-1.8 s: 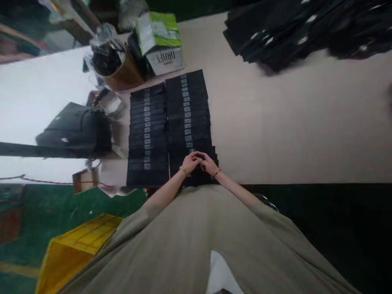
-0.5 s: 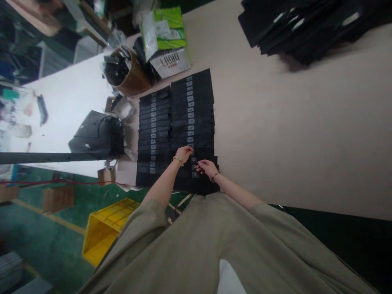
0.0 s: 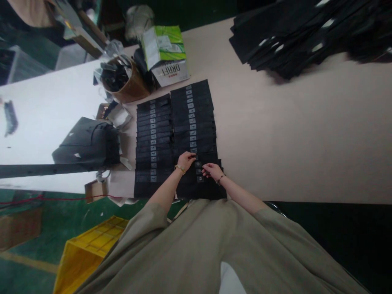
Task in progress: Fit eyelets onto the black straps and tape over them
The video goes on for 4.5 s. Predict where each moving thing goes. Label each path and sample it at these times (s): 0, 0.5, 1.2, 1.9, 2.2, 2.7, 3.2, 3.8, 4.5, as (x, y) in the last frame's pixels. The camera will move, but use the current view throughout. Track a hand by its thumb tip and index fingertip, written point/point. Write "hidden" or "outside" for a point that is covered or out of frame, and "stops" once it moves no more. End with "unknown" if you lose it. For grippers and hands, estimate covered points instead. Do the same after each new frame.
handful of metal eyelets: (206, 171) (206, 171) (202, 165) (202, 156) (202, 156) (202, 156) (202, 156) stops
left hand: (194, 158)/(196, 155) (194, 159)/(195, 153) (198, 162)/(200, 160) (193, 150)/(194, 148) (192, 151)/(196, 149) (193, 150)/(194, 149) (198, 151)/(199, 150) (193, 144)/(194, 143) (191, 152)/(192, 149)
right hand: (203, 166)/(203, 167) (203, 166)/(203, 167) (197, 159)/(199, 163) (200, 151)/(198, 149) stops

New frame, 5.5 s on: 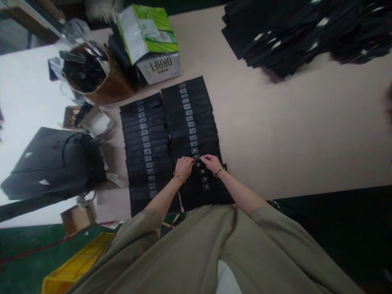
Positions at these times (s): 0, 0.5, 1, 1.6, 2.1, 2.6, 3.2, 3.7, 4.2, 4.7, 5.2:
handful of metal eyelets: (206, 162) (204, 162) (201, 150) (201, 145) (206, 146) (207, 153) (204, 149) (201, 141) (203, 141) (203, 141) (206, 139)
left hand: (193, 163)/(194, 163) (196, 162)/(197, 160) (195, 147)/(194, 145) (194, 144)/(194, 143) (194, 144)/(194, 143) (200, 149)/(200, 146) (198, 150)/(199, 147) (191, 137)/(192, 138) (194, 137)/(196, 136) (199, 141)/(199, 139) (192, 131)/(193, 128)

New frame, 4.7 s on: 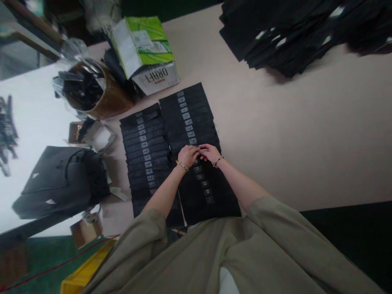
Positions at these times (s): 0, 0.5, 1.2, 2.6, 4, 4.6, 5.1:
handful of metal eyelets: (204, 153) (207, 151) (207, 151) (205, 121) (200, 121) (199, 124) (203, 119)
left hand: (199, 153)/(200, 150) (192, 142)/(193, 139) (192, 142)/(193, 140) (192, 133)/(193, 133) (191, 132)/(192, 131) (193, 131)/(193, 129) (191, 128)/(190, 126)
right hand: (198, 151)/(199, 148) (202, 150)/(201, 146) (202, 148)/(202, 144) (200, 117)/(196, 117) (198, 119)/(196, 120) (197, 122)/(194, 123) (199, 122)/(196, 118)

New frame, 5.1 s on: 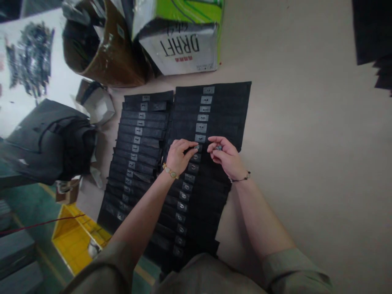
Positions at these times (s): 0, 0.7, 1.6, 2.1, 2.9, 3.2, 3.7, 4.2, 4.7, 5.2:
handful of metal eyelets: (218, 148) (216, 148) (216, 150) (219, 149) (220, 147) (224, 149) (228, 125) (229, 121) (227, 122) (223, 124)
small metal eyelet: hidden hidden hidden hidden (216, 142) (204, 129) stops
left hand: (197, 149)/(198, 145) (194, 149)/(197, 140) (199, 140)/(200, 136) (199, 141)/(199, 136) (215, 144)/(218, 141) (205, 130)/(204, 126) (204, 128)/(201, 125) (203, 128)/(203, 126) (203, 127)/(202, 125) (204, 128)/(203, 120)
right hand: (210, 150)/(209, 140) (211, 144)/(207, 144) (212, 144)/(207, 147) (216, 142)/(209, 144) (216, 142)/(211, 148) (221, 141)/(212, 137) (223, 112)/(222, 115) (226, 116)/(223, 116) (225, 117)/(221, 118) (222, 121)/(217, 119)

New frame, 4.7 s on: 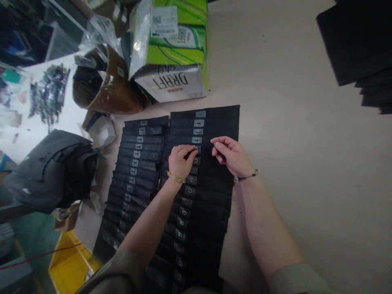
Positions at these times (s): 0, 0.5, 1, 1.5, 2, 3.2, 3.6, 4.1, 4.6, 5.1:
small metal eyelet: hidden (213, 148) (200, 141) stops
small metal eyelet: hidden hidden hidden hidden hidden hidden hidden hidden (213, 144) (201, 125)
left hand: (196, 150)/(195, 148) (197, 151)/(195, 144) (200, 145)/(201, 142) (195, 142)/(196, 137) (194, 142)/(198, 137) (196, 133)/(198, 131) (196, 132)/(198, 131) (196, 132)/(197, 128) (213, 146)/(216, 143) (198, 125)/(200, 121)

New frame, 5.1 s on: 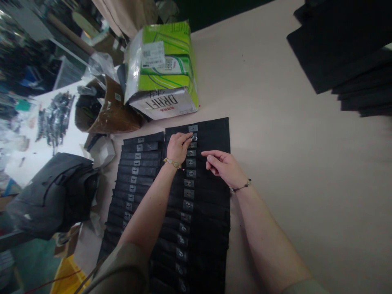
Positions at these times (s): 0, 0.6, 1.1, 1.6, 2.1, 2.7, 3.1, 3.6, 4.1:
left hand: (190, 138)/(193, 134) (190, 138)/(194, 133) (194, 137)/(196, 132) (189, 128)/(192, 127) (192, 127)/(196, 127) (189, 127)/(193, 124) (190, 129)/(193, 126) stops

